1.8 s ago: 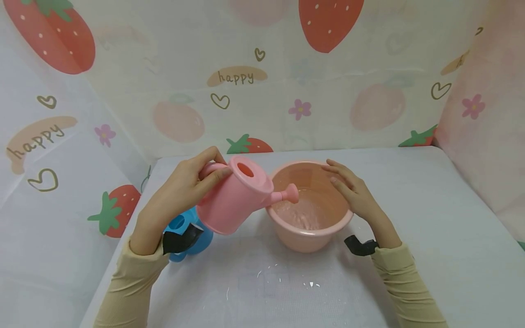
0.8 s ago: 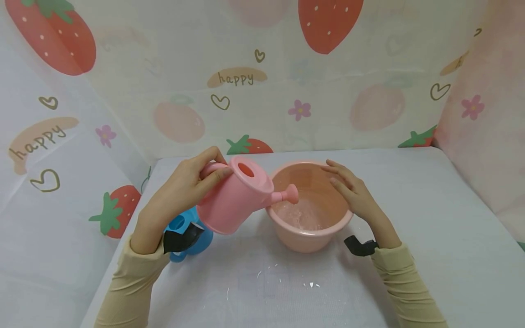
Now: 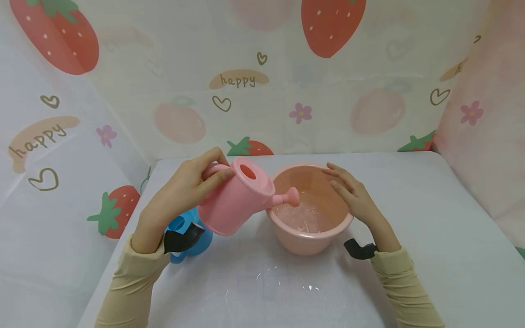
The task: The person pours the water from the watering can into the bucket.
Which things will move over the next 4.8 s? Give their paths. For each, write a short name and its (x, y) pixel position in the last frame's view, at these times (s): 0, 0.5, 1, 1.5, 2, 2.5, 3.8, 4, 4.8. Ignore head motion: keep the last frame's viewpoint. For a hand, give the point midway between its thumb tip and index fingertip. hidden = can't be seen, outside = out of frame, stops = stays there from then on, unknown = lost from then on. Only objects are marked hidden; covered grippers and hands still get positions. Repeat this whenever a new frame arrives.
pink watering can: (236, 197) (237, 196) (236, 193) (237, 192) (238, 191) (237, 189) stops

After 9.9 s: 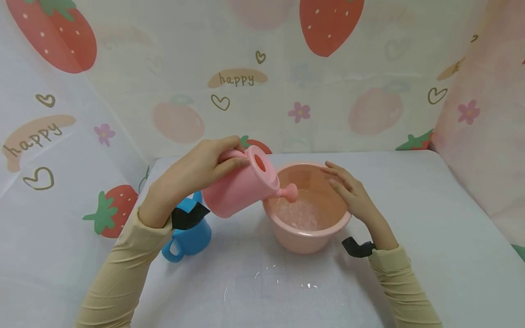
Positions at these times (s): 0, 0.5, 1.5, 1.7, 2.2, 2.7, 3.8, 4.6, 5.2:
left hand: (242, 163) (243, 162) (245, 161) (245, 161) (250, 159) (250, 160) (254, 159) stops

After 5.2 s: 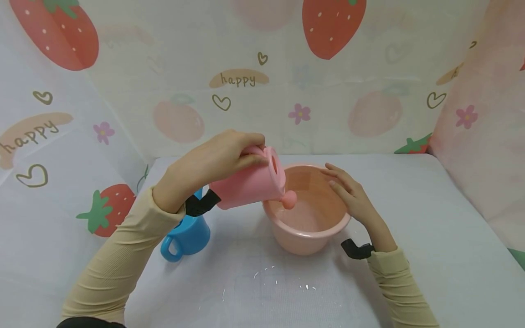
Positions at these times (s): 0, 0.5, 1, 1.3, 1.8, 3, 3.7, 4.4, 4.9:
pink watering can: (248, 179) (248, 179) (248, 179) (247, 179) (243, 179) (238, 177) (237, 176) (231, 175) (227, 173)
left hand: (258, 161) (258, 162) (258, 162) (258, 161) (257, 161) (250, 159) (249, 161) (242, 160) (237, 158)

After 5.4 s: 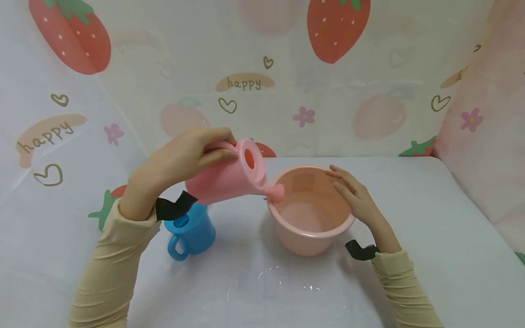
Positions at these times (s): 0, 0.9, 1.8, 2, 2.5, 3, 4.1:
pink watering can: (226, 174) (218, 180) (212, 186) (206, 185) (192, 181) (171, 174) (149, 182)
left hand: (234, 159) (218, 162) (199, 168) (191, 167) (167, 169) (144, 167) (125, 181)

